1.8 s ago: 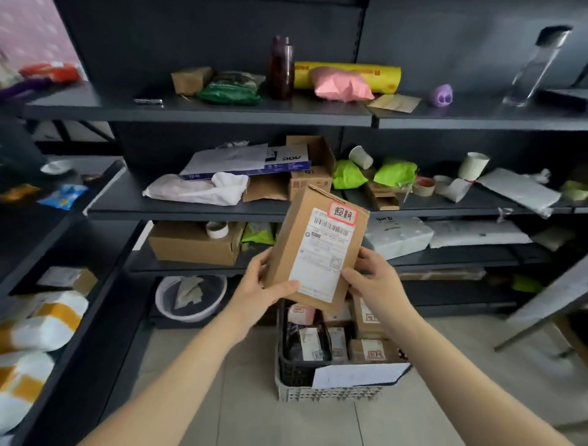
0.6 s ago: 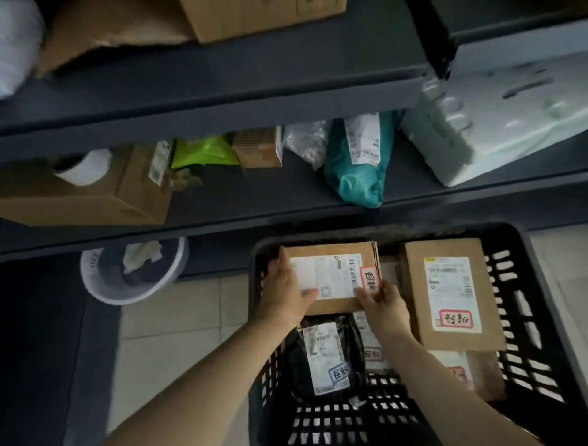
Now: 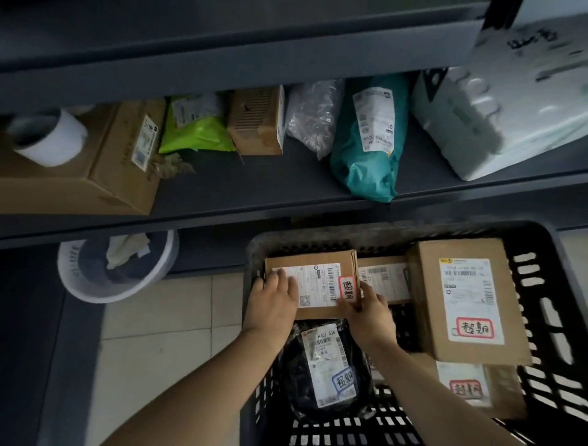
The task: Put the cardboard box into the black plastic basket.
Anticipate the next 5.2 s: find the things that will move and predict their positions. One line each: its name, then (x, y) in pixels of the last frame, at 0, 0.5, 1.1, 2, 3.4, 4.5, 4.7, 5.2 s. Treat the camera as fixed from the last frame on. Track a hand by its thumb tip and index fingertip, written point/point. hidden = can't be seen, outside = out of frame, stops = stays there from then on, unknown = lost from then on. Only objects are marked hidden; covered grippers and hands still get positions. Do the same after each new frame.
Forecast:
flat cardboard box with red-bordered sticker: (311, 284) (310, 322) hidden hidden hidden hidden hidden hidden
left hand: (288, 304)/(290, 266) outside/(177, 404) unknown
right hand: (340, 296)/(355, 279) (348, 312)/(343, 258) unknown

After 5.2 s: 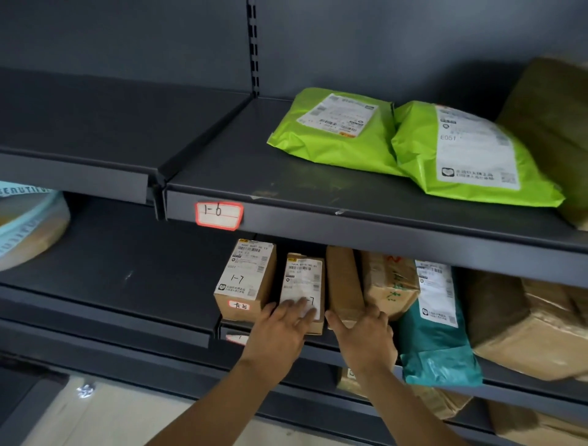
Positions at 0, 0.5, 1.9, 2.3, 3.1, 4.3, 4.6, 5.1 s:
narrow cardboard box with red-bordered sticker: (345, 287) (349, 297) (305, 292) (296, 291) (303, 301) (413, 315) outside outside
small taped cardboard box with green writing: (390, 283) (390, 283) (381, 278) (367, 293) (355, 298) (332, 283) stops
left hand: (296, 361)/(309, 322) (303, 351)/(306, 316) (307, 301)/(291, 276) (299, 301)/(282, 277) (309, 309)/(290, 281) (428, 318)/(402, 296) outside unknown
right hand: (331, 308)/(371, 301) (344, 339)/(376, 318) (359, 279)/(423, 261) (356, 366)/(379, 298) (361, 327)/(376, 291) (528, 377)/(558, 352) outside unknown

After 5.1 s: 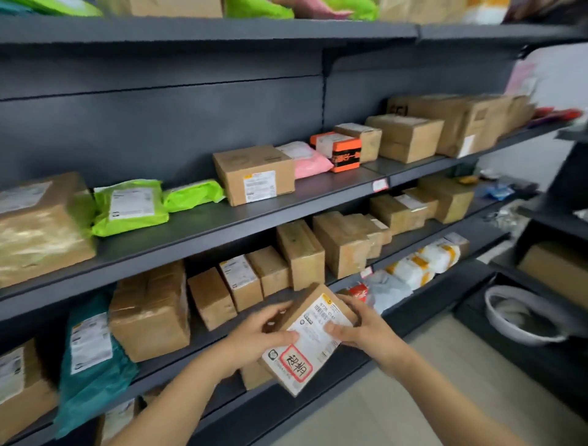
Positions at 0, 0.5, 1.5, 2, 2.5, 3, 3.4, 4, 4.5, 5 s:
narrow cardboard box with red-bordered sticker: (305, 338) (481, 291) outside outside outside outside outside hidden hidden hidden
left hand: (298, 334)/(296, 301) (449, 278)/(442, 271) outside outside outside outside outside outside (500, 289)/(475, 257) (291, 406)/(258, 365)
right hand: (320, 331)/(331, 299) (502, 296)/(512, 286) outside outside outside outside outside outside (566, 233)/(541, 215) (381, 306)/(357, 283)

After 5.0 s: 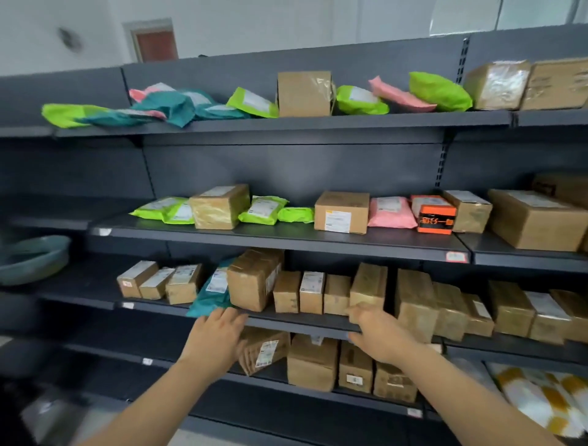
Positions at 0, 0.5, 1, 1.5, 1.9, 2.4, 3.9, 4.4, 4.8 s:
large taped cardboard box marked 1-7: (254, 279) (254, 279) (254, 279) (245, 283) (244, 286) (239, 289) (243, 285) (240, 280) (240, 280)
left hand: (250, 335)/(250, 307) (201, 307)/(200, 286) (205, 283)/(206, 269) (222, 270)/(225, 261) (227, 287)/(224, 273) (220, 300)/(220, 288) (233, 296)/(245, 277) (227, 287)/(244, 272) (239, 285)/(244, 272)
right hand: (346, 329)/(344, 308) (262, 307)/(266, 288) (248, 280)/(253, 264) (244, 284)/(248, 273) (245, 287)/(259, 275) (242, 303)/(241, 285) (248, 296)/(264, 280) (272, 292)/(295, 281) (269, 305)/(293, 288)

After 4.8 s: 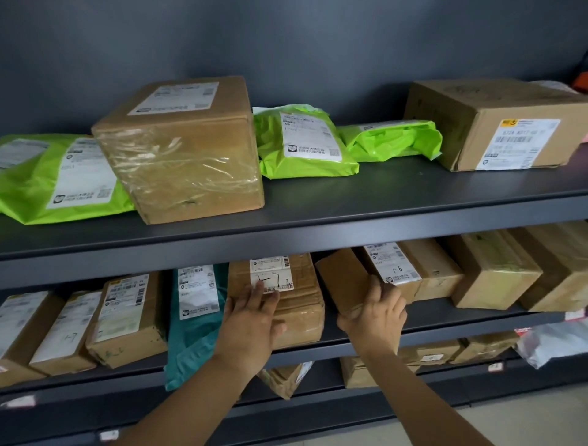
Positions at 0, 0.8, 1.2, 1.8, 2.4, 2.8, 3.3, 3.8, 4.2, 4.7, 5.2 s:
small cardboard box with red-bordered sticker: (347, 281) (345, 294) (356, 296) (402, 323) (395, 342) (385, 337) (398, 333) (383, 304) (371, 314) (378, 312) (386, 297)
small cardboard box marked 1-6: (392, 269) (392, 269) (392, 269) (392, 269) (392, 269) (392, 269) (392, 269) (392, 269) (396, 270) (393, 277) (418, 286)
left hand: (283, 313)/(277, 278) (302, 342)/(310, 307) (304, 348)/(311, 308) (402, 301)/(341, 268) (365, 318)/(381, 364) (356, 316)/(375, 362) (366, 293)/(361, 300) (413, 317)/(357, 292) (379, 333)/(348, 306) (383, 335)/(357, 307) (393, 319)/(348, 275)
right hand: (340, 324)/(374, 284) (327, 329)/(342, 294) (345, 321)/(373, 299) (450, 290)/(416, 326) (442, 339)/(421, 284) (410, 355)/(406, 285) (415, 359)/(413, 324) (405, 319)/(389, 320) (402, 286)/(418, 257) (385, 304)/(408, 278) (404, 312)/(421, 279)

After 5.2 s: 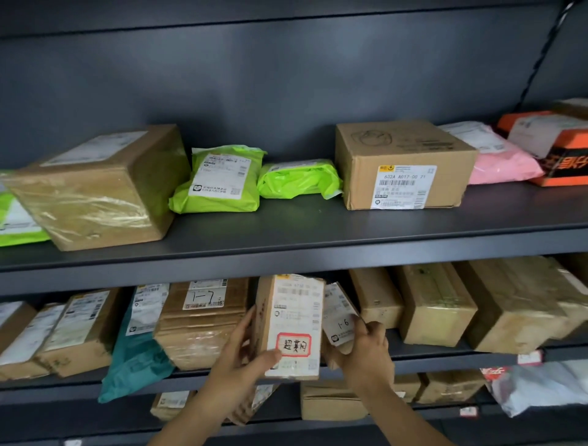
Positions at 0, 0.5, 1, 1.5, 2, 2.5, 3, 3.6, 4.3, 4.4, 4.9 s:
small cardboard box with red-bordered sticker: (289, 326) (269, 325) (272, 323) (275, 322) (272, 323) (279, 323) (261, 326) (268, 330) outside hidden hidden
small cardboard box marked 1-6: (339, 317) (304, 324) (304, 324) (304, 324) (304, 324) (304, 324) (304, 324) (304, 324) (304, 324) hidden hidden
small plain cardboard box with white label: (377, 296) (372, 295) (353, 308) (343, 323) (343, 316) (355, 318) (356, 312) (333, 323) (353, 356) (353, 356) hidden
left hand: (283, 349)/(256, 303) (260, 352)/(242, 316) (265, 349)/(243, 314) (268, 346)/(248, 313) (262, 347)/(244, 315) (272, 349)/(252, 314) (257, 350)/(234, 313) (257, 355)/(241, 317) outside unknown
right hand: (328, 342)/(352, 310) (350, 311)/(369, 282) (339, 333)/(356, 312) (381, 321)/(387, 321) (341, 327)/(368, 315) (385, 329)/(406, 330) (329, 330)/(360, 313) (355, 330)/(360, 335) outside unknown

